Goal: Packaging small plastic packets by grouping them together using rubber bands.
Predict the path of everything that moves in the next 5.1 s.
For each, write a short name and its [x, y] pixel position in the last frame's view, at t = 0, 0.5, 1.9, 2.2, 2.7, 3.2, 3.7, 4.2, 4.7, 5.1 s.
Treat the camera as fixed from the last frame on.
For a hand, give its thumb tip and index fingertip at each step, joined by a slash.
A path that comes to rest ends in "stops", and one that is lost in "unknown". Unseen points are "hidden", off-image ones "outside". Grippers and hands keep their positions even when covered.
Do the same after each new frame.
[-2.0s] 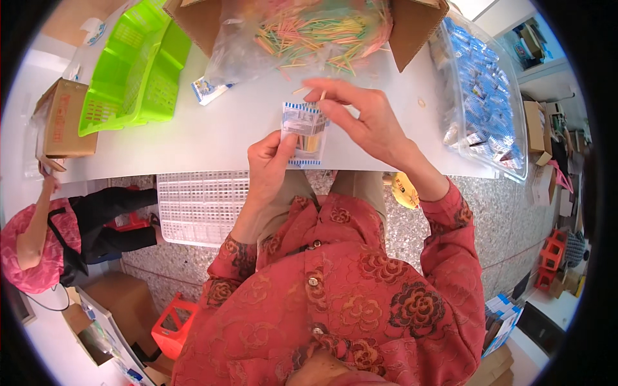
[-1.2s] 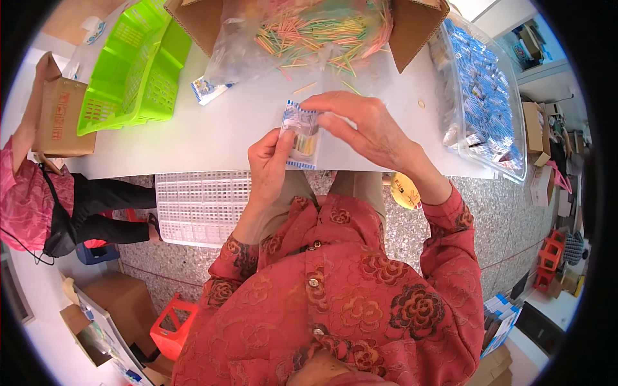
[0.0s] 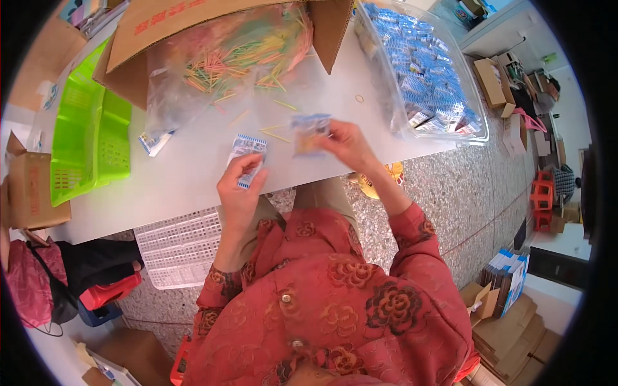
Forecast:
small blue-and-white plastic packet: [311, 134] [339, 95] [308, 117] [322, 105] [323, 105] [312, 107] stops
small blue-and-white plastic packet: hidden [247, 163] [247, 163] [247, 163] [244, 158] [257, 165] [254, 170] [250, 170] [242, 175] [242, 174]
left hand: [261, 170]/[257, 160] [233, 172]/[227, 160] [235, 165]/[227, 161] [235, 164]/[227, 162] [237, 161]/[235, 156] [250, 166]/[247, 162] [262, 178]/[259, 170] [263, 181]/[259, 178] [257, 176]/[249, 181] [251, 179]/[244, 181]
right hand: [313, 141]/[306, 132] [341, 97]/[336, 90] [314, 118]/[306, 109] [326, 108]/[322, 98] [327, 109]/[328, 102] [272, 151]/[270, 137] [270, 163]/[269, 155] [264, 165]/[251, 145] [270, 173]/[253, 154] [265, 180]/[249, 160]

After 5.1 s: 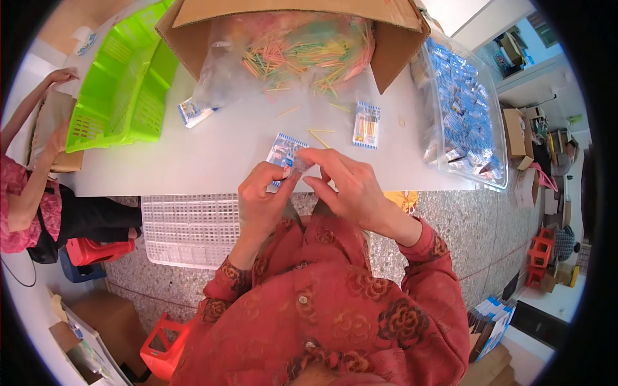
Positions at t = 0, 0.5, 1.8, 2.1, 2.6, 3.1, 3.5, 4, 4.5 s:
small blue-and-white plastic packet: [295, 168] [297, 178] [274, 159] [273, 161] [280, 161] [275, 158] [277, 160] [289, 164] [293, 169]
bunch of thin colored sticks: hidden hidden hidden hidden [339, 54] [339, 62] [329, 110] [322, 142] [315, 146]
left hand: [291, 175]/[284, 175] [300, 181]/[297, 176] [276, 169]/[273, 157] [275, 170]/[273, 158] [281, 170]/[278, 169] [278, 170]/[276, 163] [281, 173]/[279, 169] [291, 173]/[288, 169] [296, 174]/[292, 170]
right hand: [311, 179]/[303, 157] [310, 181]/[309, 173] [332, 71]/[327, 65] [332, 69]/[329, 62] [339, 62]/[335, 58] [328, 70]/[328, 66] [319, 117]/[320, 113] [305, 149]/[305, 137] [307, 157]/[301, 149]

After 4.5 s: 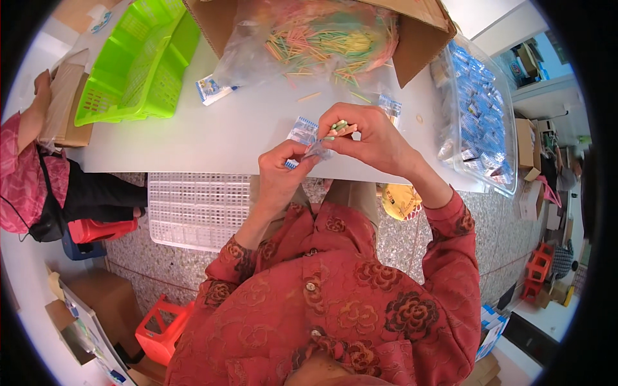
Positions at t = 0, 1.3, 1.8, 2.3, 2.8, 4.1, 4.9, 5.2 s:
small blue-and-white plastic packet: [311, 153] [328, 136] [370, 146] [383, 131] stops
small blue-and-white plastic packet: hidden hidden [307, 141] [307, 141] [307, 141] [303, 143] [321, 153] [320, 146]
bunch of thin colored sticks: [338, 130] [327, 144] [366, 153] hidden hidden hidden hidden hidden
left hand: [313, 159]/[310, 155] [313, 136]/[317, 136] [329, 159]/[327, 147] [296, 151]/[281, 130] [300, 153]/[290, 130] [301, 149]/[284, 126] [307, 162]/[306, 158] [309, 164]/[304, 163]
right hand: [329, 141]/[324, 132] [343, 131]/[342, 131] [369, 144]/[367, 135] [380, 125]/[387, 107] [315, 141]/[316, 120] [314, 132]/[314, 127] [320, 149]/[319, 143] [324, 151]/[323, 129]

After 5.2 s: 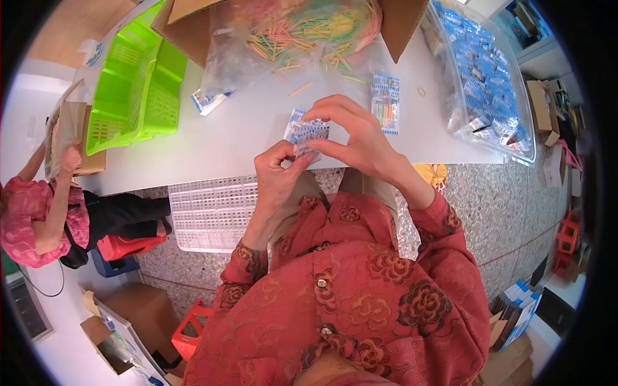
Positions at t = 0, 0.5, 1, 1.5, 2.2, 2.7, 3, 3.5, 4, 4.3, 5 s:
small blue-and-white plastic packet: [309, 138] [309, 144] [307, 149] [291, 125] [284, 130] [288, 130] [289, 132] [286, 135] [288, 139] [294, 141] [307, 143]
bunch of thin colored sticks: hidden hidden hidden hidden hidden hidden hidden [339, 25] [341, 71] [349, 69] [332, 103]
left hand: [309, 156]/[303, 156] [309, 152]/[301, 153] [312, 155]/[306, 154] [304, 138]/[299, 137] [294, 143]/[289, 144] [297, 143]/[292, 145] [296, 150]/[294, 147] [294, 148]/[290, 151] [298, 149]/[292, 149] [302, 152]/[295, 154] [312, 155]/[302, 153]
right hand: [316, 141]/[310, 120] [327, 151]/[321, 139] [325, 149]/[325, 144] [308, 116]/[304, 109] [325, 36]/[321, 31] [325, 40]/[318, 34] [326, 39]/[321, 35] [330, 33]/[329, 30] [333, 75]/[333, 71] [344, 67]/[344, 64] [340, 91]/[337, 86]

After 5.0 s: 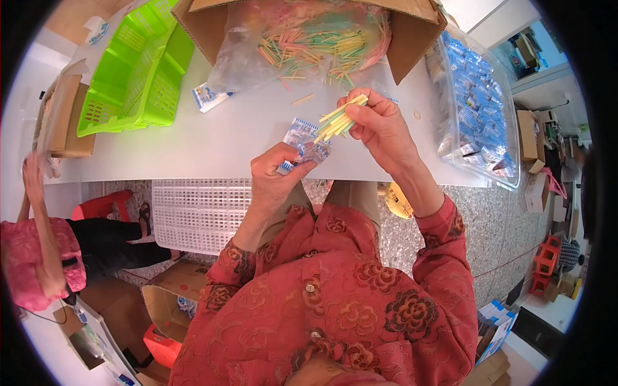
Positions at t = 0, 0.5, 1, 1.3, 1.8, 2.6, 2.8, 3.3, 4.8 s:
small blue-and-white plastic packet: [309, 152] [308, 151] [313, 154] [314, 156] [312, 114] [314, 84] [312, 90] [334, 129] [382, 138]
bunch of thin colored sticks: [340, 118] [340, 120] [326, 142] [325, 146] [335, 101] [312, 88] [312, 100] [332, 140] hidden
left hand: [309, 165]/[300, 162] [311, 165]/[305, 162] [318, 164]/[312, 165] [317, 166]/[311, 166] [310, 129]/[306, 127] [312, 96]/[313, 91] [308, 96]/[312, 90] [323, 134]/[324, 126] [288, 140]/[284, 130]
right hand: [349, 108]/[347, 102] [342, 119]/[345, 112] [335, 154]/[336, 152] [339, 165]/[337, 164] [336, 107]/[333, 100] [312, 56]/[310, 54] [314, 64]/[309, 67] [343, 131]/[343, 124] [310, 134]/[311, 119]

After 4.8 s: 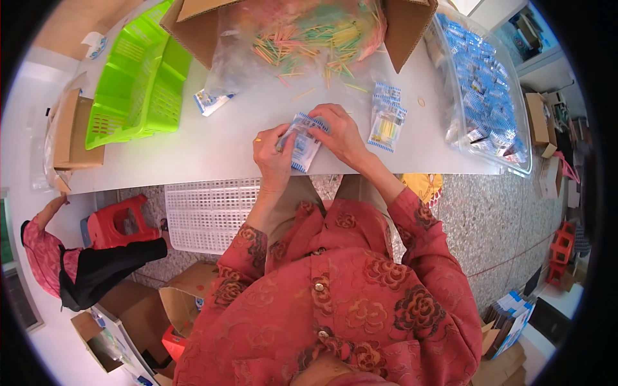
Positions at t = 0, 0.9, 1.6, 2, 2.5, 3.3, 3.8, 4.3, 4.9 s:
small blue-and-white plastic packet: [303, 138] [311, 147] [302, 157] [311, 155] [288, 144] [282, 141] [282, 142] [285, 142] [295, 149]
bunch of thin colored sticks: hidden hidden hidden hidden hidden hidden [352, 37] [349, 65] [340, 84]
left hand: [291, 137]/[286, 127] [307, 156]/[304, 155] [305, 161]/[298, 162] [317, 167]/[310, 160] [296, 151]/[294, 147] [292, 152]/[289, 149] [295, 152]/[293, 150] [295, 154]/[294, 151] [302, 156]/[298, 155]
right hand: [313, 129]/[312, 114] [310, 144]/[310, 134] [321, 164]/[317, 157] [325, 156]/[321, 150] [340, 72]/[336, 66] [350, 49]/[343, 41] [360, 46]/[353, 41] [341, 72]/[339, 69] [330, 94]/[330, 89]

